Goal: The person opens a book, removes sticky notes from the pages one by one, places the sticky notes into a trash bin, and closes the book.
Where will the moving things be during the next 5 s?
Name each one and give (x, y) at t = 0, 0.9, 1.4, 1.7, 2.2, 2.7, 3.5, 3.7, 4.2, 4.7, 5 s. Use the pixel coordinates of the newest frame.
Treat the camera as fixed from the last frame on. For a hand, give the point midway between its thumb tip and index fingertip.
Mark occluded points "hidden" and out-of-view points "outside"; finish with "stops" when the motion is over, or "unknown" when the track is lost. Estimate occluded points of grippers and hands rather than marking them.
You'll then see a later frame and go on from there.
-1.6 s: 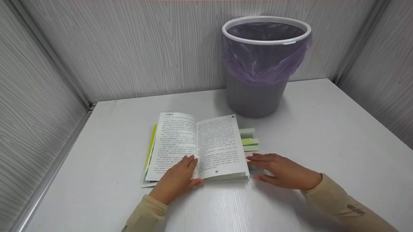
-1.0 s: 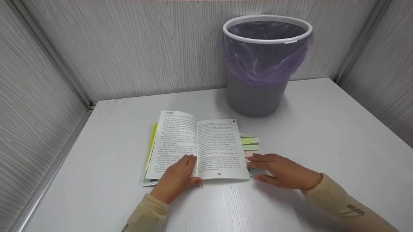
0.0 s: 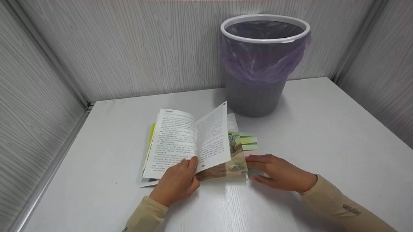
pale green sticky note: (245, 134) (245, 134) (245, 134) (245, 134) (245, 134) (245, 134) (245, 134) (240, 133) (237, 133) (236, 132) (233, 131)
left hand: (192, 166) (185, 163) (154, 139) (175, 148) (177, 158) (177, 160) (179, 161) (178, 162) (180, 163) stops
right hand: (245, 169) (212, 164) (193, 166) (189, 167) (196, 166) (235, 139) (241, 133) (240, 133) (243, 132) (239, 131) (236, 131)

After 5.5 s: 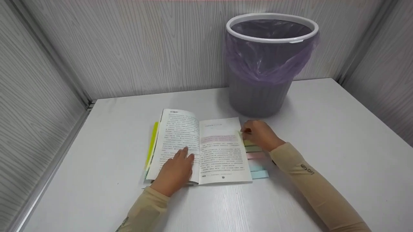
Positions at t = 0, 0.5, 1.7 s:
pale green sticky note: (241, 134) (244, 138) (288, 57)
right hand: (239, 132) (241, 136) (287, 57)

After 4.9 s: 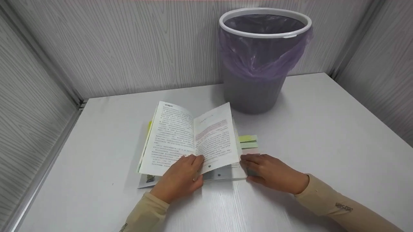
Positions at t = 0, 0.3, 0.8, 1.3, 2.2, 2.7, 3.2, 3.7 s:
left hand: (200, 164) (185, 151) (160, 142) (165, 149) (198, 170) (199, 169) stops

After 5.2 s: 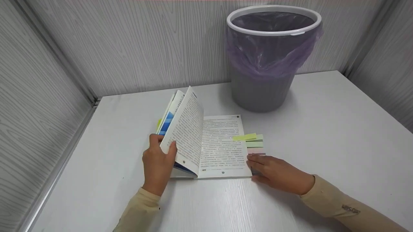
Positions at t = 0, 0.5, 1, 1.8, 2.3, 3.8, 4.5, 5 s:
left hand: (168, 138) (160, 139) (162, 150) (164, 157) (163, 158) (192, 156) stops
right hand: (248, 168) (248, 168) (247, 168) (247, 169) (247, 169) (251, 142) (245, 134) (244, 132)

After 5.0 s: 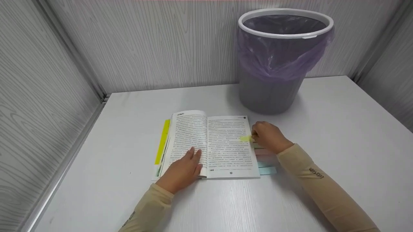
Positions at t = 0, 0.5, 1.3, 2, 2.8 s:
yellow sticky note: (247, 139) (247, 139) (246, 139) (240, 142) (269, 76)
right hand: (251, 133) (251, 135) (249, 136) (243, 139) (271, 73)

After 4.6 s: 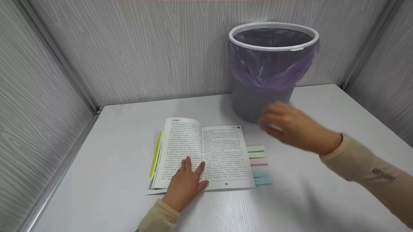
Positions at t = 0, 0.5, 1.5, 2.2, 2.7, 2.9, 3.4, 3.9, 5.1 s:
left hand: (203, 169) (209, 176) (206, 173) (196, 172) (167, 151) (173, 148) (184, 163) (183, 165) (186, 168)
right hand: (257, 124) (245, 182) (248, 176) (210, 168) (198, 172) (196, 172) (193, 175) (223, 154) (248, 148)

